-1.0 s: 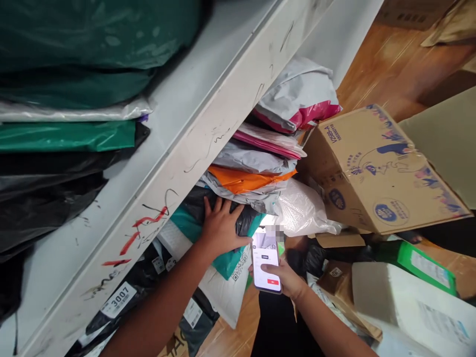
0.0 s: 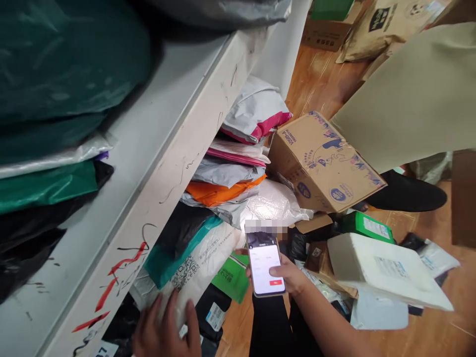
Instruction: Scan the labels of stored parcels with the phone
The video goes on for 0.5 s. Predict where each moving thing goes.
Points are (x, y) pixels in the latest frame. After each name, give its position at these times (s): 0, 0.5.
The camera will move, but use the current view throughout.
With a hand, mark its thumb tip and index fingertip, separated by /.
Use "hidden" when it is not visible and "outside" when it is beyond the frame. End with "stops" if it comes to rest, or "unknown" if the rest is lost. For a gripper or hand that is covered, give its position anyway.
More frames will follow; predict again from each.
smartphone: (265, 262) (282, 241)
teal and white mailer with QR code: (195, 256) (211, 248)
right hand: (265, 275)/(245, 252) (282, 244)/(269, 226)

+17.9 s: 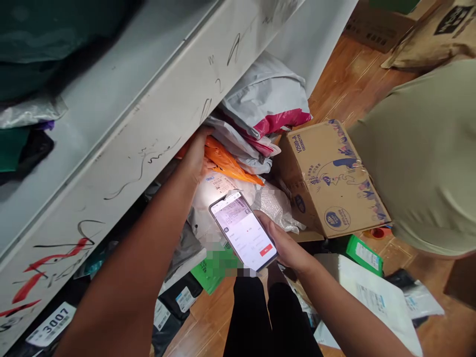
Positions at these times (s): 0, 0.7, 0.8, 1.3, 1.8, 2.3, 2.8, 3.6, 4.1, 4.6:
smartphone: (242, 231) (233, 223) (233, 224) (235, 228) (238, 229) (247, 229) (245, 230) (261, 257) (255, 272) (276, 280)
orange mailer: (227, 163) (224, 164) (224, 164) (223, 162) (226, 162) (228, 162) (227, 162) (228, 162) (228, 166) (209, 182)
left hand: (213, 129)/(214, 133) (201, 136)/(208, 137) (202, 136)/(209, 137) (203, 133)/(211, 139) (210, 131)/(216, 136) (213, 133)/(222, 142) (215, 137)/(222, 144) (212, 140)/(223, 148) (216, 147)/(221, 153) (187, 182)/(181, 172)
right hand: (267, 220)/(243, 214) (258, 212)/(234, 208) (257, 212)/(235, 209) (257, 229)/(237, 212) (256, 266)/(242, 213) (253, 234)/(248, 215) (254, 264)/(247, 214) (275, 290)/(261, 233) (272, 312)/(253, 243) (305, 337)/(275, 251)

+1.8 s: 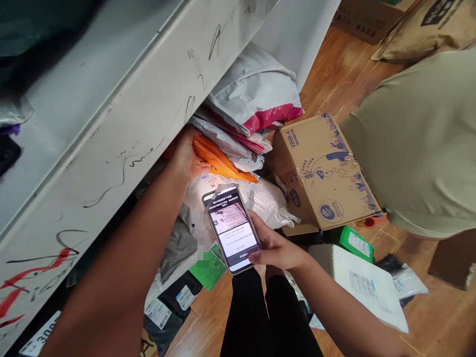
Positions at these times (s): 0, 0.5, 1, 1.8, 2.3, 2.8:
smartphone: (233, 228) (242, 228) (240, 229) (257, 254) (250, 269) (271, 276)
orange mailer: (219, 161) (220, 161) (220, 161) (221, 161) (220, 165) (202, 182)
left hand: (200, 130)/(207, 134) (204, 131)/(214, 140) (206, 135)/(214, 142) (203, 139)/(215, 146) (208, 145)/(213, 152) (180, 183)/(173, 172)
right hand: (251, 263)/(236, 211) (247, 232)/(243, 213) (249, 261)/(242, 213) (271, 286)/(257, 230) (267, 307)/(248, 241) (299, 329)/(270, 248)

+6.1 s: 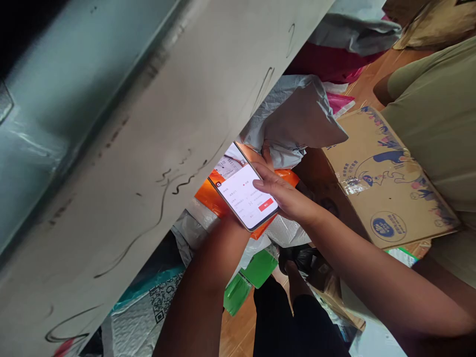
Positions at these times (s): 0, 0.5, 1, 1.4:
smartphone: (242, 186) (243, 187) (242, 189) (243, 199)
white and magenta mailer: hidden (352, 41) (350, 40) (342, 44)
right hand: (249, 183)/(239, 171) (248, 181)/(237, 171) (251, 196)/(240, 174) (257, 235)/(244, 184)

